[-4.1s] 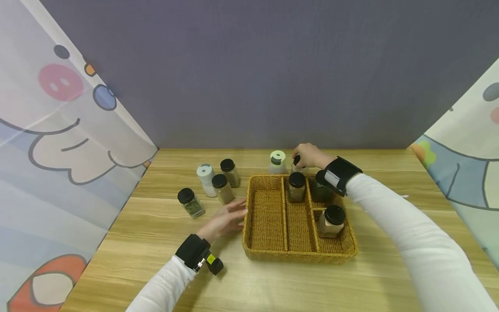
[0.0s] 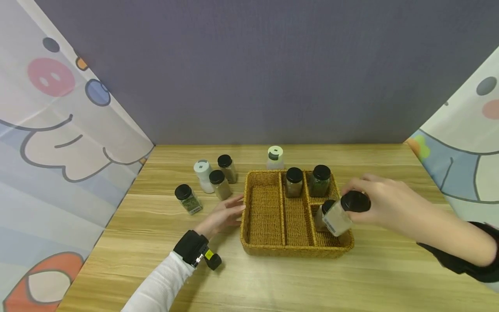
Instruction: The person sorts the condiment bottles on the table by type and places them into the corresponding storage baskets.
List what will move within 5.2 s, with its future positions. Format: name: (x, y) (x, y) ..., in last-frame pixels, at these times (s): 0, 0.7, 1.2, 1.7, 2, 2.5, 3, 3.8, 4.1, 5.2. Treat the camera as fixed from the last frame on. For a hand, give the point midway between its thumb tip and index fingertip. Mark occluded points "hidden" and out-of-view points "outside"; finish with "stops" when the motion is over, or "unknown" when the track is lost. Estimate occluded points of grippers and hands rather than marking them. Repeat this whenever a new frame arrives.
wide black-lidded jar of beige powder: (345, 213) (339, 227) (335, 230) (333, 232) stops
right hand: (348, 209) (341, 226) (337, 230) (334, 232) (333, 232) (332, 235) (329, 235) (332, 230) (326, 219) (289, 153)

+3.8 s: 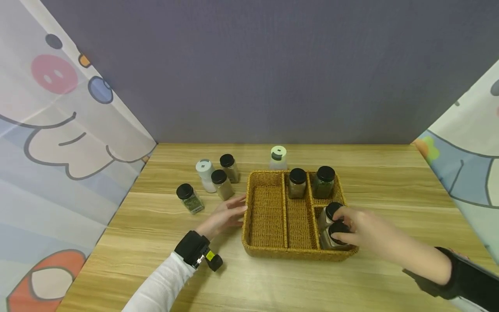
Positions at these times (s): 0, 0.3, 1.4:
right hand: (335, 234) (329, 223) (292, 154)

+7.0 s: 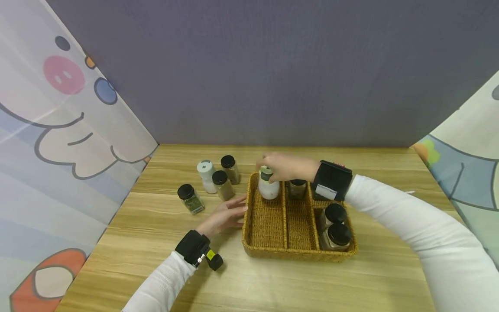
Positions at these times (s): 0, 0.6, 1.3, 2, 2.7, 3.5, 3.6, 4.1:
right hand: (262, 178) (264, 183) (263, 185) (262, 185) (262, 185) (266, 179) (267, 177) (275, 172)

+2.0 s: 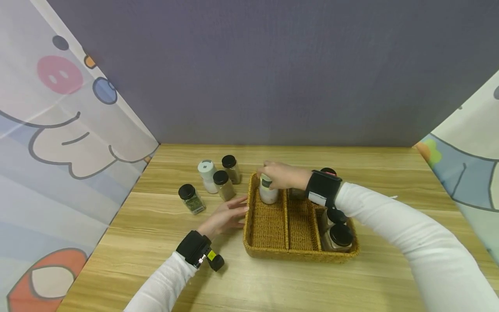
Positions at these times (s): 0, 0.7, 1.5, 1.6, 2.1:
right hand: (264, 185) (264, 185) (268, 179) (269, 178) (277, 172)

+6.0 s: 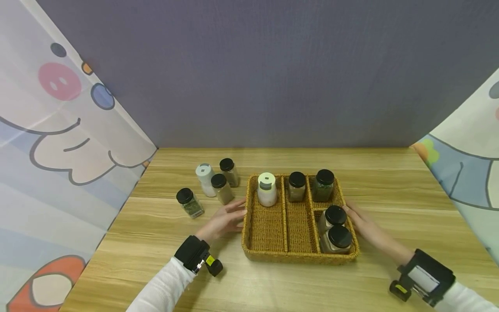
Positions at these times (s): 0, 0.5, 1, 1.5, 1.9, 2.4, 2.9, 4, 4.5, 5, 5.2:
slim black-capped bottle of tan spice: (222, 189) (222, 189) (222, 189) (222, 189) (223, 189) (224, 189) (224, 190) (225, 190) (225, 188) (232, 187) (235, 186)

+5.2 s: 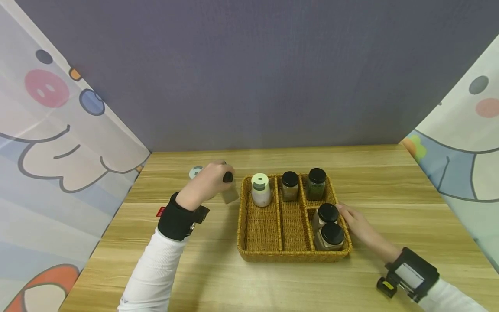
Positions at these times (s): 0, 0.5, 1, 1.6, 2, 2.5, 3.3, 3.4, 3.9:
slim black-capped bottle of tan spice: (228, 188) (239, 188) (256, 189) (276, 190) (287, 193) (292, 197) (294, 200) stops
left hand: (232, 182) (244, 182) (263, 184) (285, 186) (297, 190) (303, 194) (304, 201) stops

